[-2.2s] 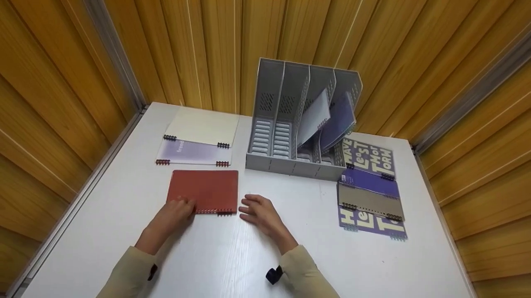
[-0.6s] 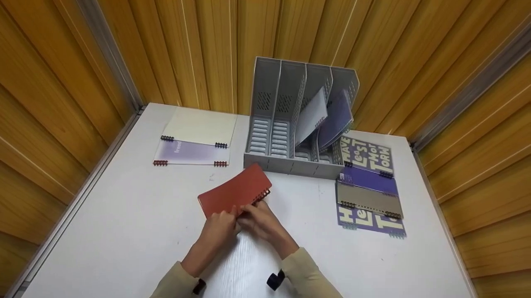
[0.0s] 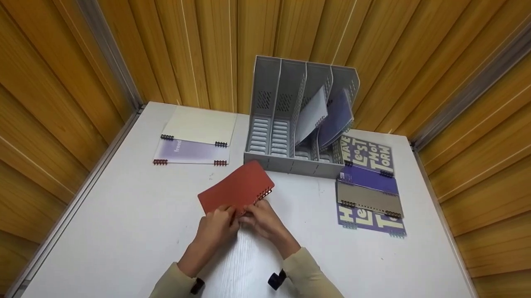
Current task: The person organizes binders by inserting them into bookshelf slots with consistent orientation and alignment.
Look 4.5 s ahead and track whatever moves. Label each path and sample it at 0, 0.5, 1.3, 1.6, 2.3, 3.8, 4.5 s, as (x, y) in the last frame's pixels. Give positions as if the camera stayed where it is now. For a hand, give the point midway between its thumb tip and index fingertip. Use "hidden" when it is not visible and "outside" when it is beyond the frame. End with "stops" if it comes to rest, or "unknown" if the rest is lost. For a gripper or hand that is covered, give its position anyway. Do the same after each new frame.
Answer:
red spiral notebook: (236, 190) (243, 183) (273, 180) (284, 173) (330, 134) (311, 115) (312, 116)
left hand: (239, 220) (240, 213) (242, 164) (249, 152) stops
right hand: (246, 204) (252, 201) (282, 196) (293, 190) (333, 154) (308, 133) (311, 134)

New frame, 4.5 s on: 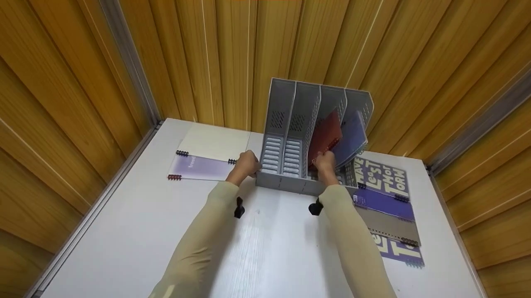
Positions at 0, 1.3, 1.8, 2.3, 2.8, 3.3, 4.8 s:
lavender gradient notebook: (203, 167) (203, 167) (203, 167) (203, 167) (203, 167) (206, 169) (211, 187)
left hand: (263, 169) (263, 169) (260, 173) (212, 176) (197, 184) (197, 192) (201, 212)
right hand: (323, 155) (318, 157) (302, 172) (269, 203) (255, 213) (253, 212) (249, 216)

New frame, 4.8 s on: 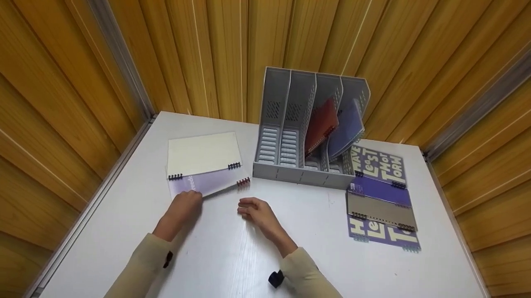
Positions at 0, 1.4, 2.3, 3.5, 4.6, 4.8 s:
lavender gradient notebook: (208, 180) (225, 194) (229, 191) (258, 166) (313, 146) (316, 145)
left hand: (199, 205) (231, 234) (232, 237) (238, 207) (257, 161) (262, 160)
right hand: (247, 207) (244, 201) (245, 202) (270, 187) (320, 172) (323, 173)

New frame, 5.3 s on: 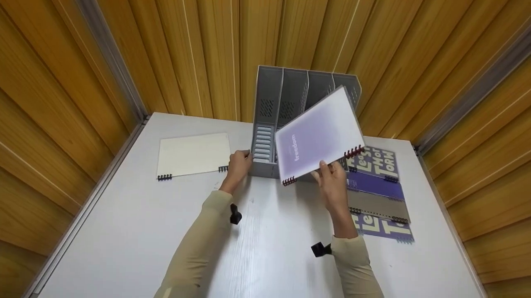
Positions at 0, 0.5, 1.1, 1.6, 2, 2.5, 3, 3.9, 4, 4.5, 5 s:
lavender gradient notebook: (319, 136) (318, 132) (313, 122) (298, 116) stops
left hand: (257, 155) (257, 155) (257, 155) (257, 156) (257, 156) (257, 155) (257, 155) (257, 155) (257, 155) (256, 154) (228, 174)
right hand: (327, 168) (323, 162) (319, 154) (300, 143) (295, 137) (290, 140) (294, 141) (297, 145) (298, 147) (283, 164) (262, 185)

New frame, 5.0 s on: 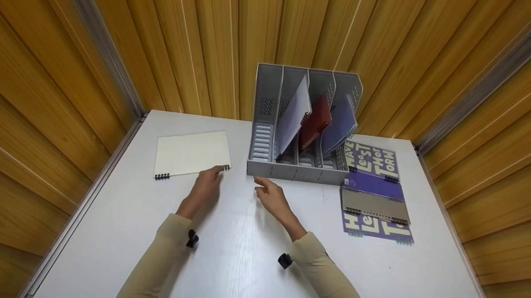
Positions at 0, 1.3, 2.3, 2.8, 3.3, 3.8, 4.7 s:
cream notebook with black rings: (192, 153) (193, 160) (191, 164) (196, 164) (219, 171) (230, 174) (238, 170)
left hand: (226, 173) (183, 194) (186, 193) (197, 197) (222, 207) (238, 211) (248, 205)
right hand: (261, 185) (249, 199) (246, 200) (246, 200) (245, 197) (242, 193) (251, 191)

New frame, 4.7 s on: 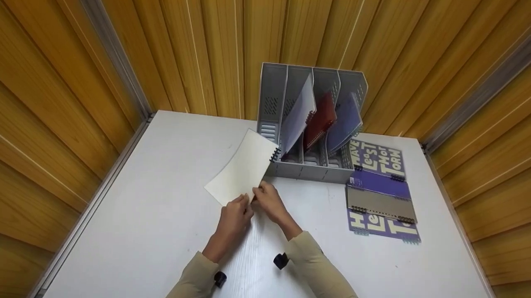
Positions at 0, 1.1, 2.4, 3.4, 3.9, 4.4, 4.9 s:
cream notebook with black rings: (243, 169) (267, 148) (327, 131) (316, 119) (302, 111) stops
left hand: (254, 203) (247, 190) (259, 159) stops
right hand: (256, 189) (279, 181) (324, 167) (319, 154) (303, 144) (298, 140) (302, 143)

